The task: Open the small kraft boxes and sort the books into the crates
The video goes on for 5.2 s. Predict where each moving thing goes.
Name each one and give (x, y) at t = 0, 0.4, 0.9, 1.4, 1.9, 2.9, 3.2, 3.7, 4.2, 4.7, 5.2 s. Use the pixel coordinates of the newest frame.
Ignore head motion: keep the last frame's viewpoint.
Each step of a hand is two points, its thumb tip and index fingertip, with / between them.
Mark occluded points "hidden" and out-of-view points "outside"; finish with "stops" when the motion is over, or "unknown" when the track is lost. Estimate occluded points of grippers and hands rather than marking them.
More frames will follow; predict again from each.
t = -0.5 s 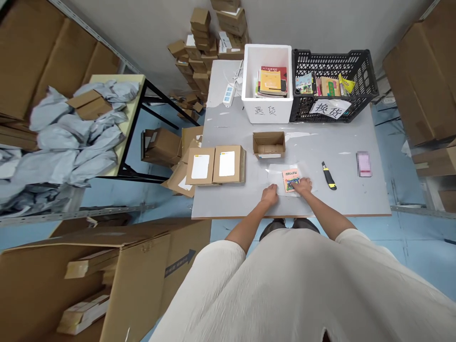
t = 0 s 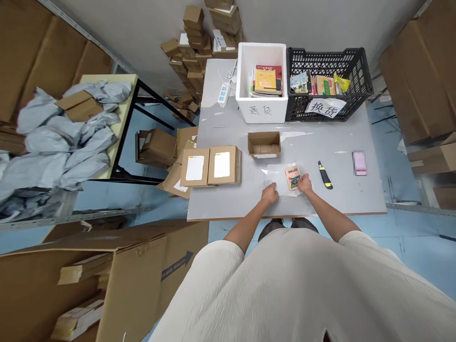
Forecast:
translucent white wrapping sheet: (280, 180) (293, 186) (292, 175) (281, 182) (275, 178) (268, 146) (265, 141) stops
left hand: (275, 192)/(275, 185) (295, 186)/(291, 176) (296, 188)/(291, 172) (268, 186)/(270, 179) (262, 185)/(266, 180) (256, 148)/(261, 144) (254, 144)/(259, 139) (258, 142)/(262, 136) (285, 155)/(292, 150) (293, 180)/(298, 175) (296, 188)/(298, 180)
right hand: (297, 179)/(301, 178) (303, 177)/(304, 178) (306, 176)/(304, 177) unknown

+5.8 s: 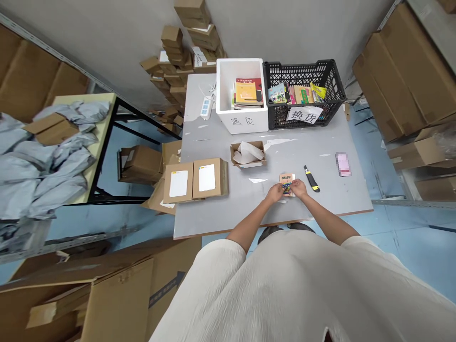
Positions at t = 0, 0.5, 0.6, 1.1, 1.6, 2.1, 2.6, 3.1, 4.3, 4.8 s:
small pink book: (286, 184) (279, 175) (280, 179) (284, 176) (279, 170) (279, 174) (286, 159) (289, 125) (276, 93) (276, 93)
left hand: (283, 189)/(285, 187) (279, 174)/(281, 177) (279, 174)/(280, 176) (278, 172)/(277, 174) (283, 169)/(282, 171) (277, 169)/(276, 173) (284, 171)/(281, 174) (283, 132)/(283, 133) (279, 131)/(279, 129) (255, 156)/(256, 154)
right hand: (290, 187)/(290, 184) (282, 183)/(280, 184) (285, 179)/(282, 177) (289, 177)/(291, 175) (282, 183)/(279, 178) (288, 180)/(290, 180) (291, 169)/(295, 168) (295, 134)/(298, 135) (285, 122)/(285, 120) (271, 150)/(270, 148)

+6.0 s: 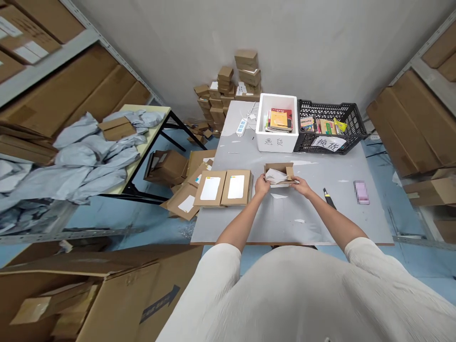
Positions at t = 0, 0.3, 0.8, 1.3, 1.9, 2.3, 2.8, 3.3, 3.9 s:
translucent white wrapping sheet: (276, 176) (285, 177) (283, 183) (253, 177) (166, 191) hidden hidden hidden hidden
small kraft box: (279, 175) (285, 177) (282, 183) (257, 173) (193, 189) (197, 181) (202, 175) stops
small kraft box: (237, 187) (237, 187) (237, 187) (237, 187) (237, 187) (237, 187) (237, 187) (237, 189) (248, 189)
left hand: (268, 181)/(267, 175) (277, 185)/(276, 179) (275, 194)/(269, 185) (241, 197)/(236, 189) (153, 214)/(142, 208) (169, 212)/(151, 200) (199, 202)/(193, 189) (227, 201)/(225, 185) (240, 207)/(242, 190)
right hand: (289, 185)/(290, 178) (297, 190)/(297, 182) (298, 190)/(298, 182) (271, 184)/(272, 174) (185, 192)/(187, 179) (179, 194)/(181, 176) (215, 190)/(214, 182) (247, 192)/(245, 186) (257, 199)/(258, 192)

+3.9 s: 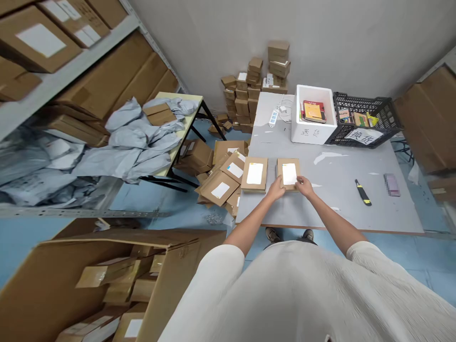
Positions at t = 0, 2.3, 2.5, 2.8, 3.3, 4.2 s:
small kraft box: (289, 174) (328, 184) (330, 183) (330, 182) (328, 180) (329, 177)
right hand: (296, 183)/(295, 178) (340, 185)/(344, 177) unknown

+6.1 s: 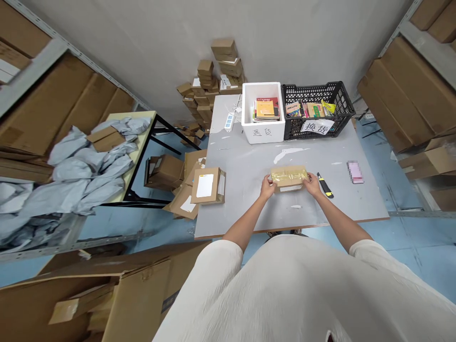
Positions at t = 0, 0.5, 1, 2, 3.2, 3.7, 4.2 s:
small kraft box: (289, 178) (289, 181) (274, 177) (288, 175) (280, 179) stops
left hand: (275, 182)/(269, 173) (278, 189)/(283, 183) (276, 176)/(267, 168) (282, 180)/(278, 168) (268, 183)/(267, 182) (266, 185)/(264, 182) (266, 184)/(264, 182)
right hand: (302, 178)/(305, 173) (303, 183)/(302, 178) (283, 176)/(280, 172) (295, 177)/(297, 171) (303, 182)/(303, 180) (320, 188)/(321, 182) (322, 191)/(323, 184)

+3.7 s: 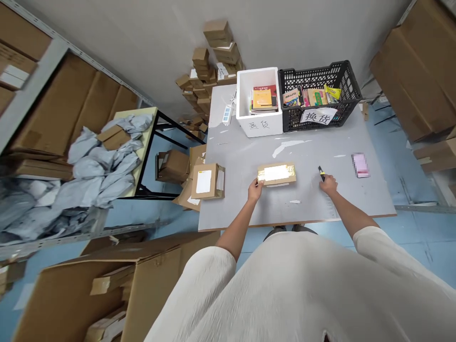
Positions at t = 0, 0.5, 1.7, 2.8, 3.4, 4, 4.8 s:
black and yellow utility knife: (323, 176) (323, 176) (274, 174) (275, 171) (293, 168) (310, 166) (305, 171)
left hand: (263, 180)/(262, 177) (263, 180)/(261, 178) (268, 183)/(265, 177) (268, 182)/(264, 169) (266, 181)/(262, 168) (265, 181)/(264, 169) (283, 183)/(286, 174)
right hand: (321, 182)/(323, 176) (323, 185)/(324, 178) (278, 175)/(277, 174) (282, 173)/(280, 172) (299, 170)/(295, 168) (318, 167)/(314, 167) (310, 171)/(307, 170)

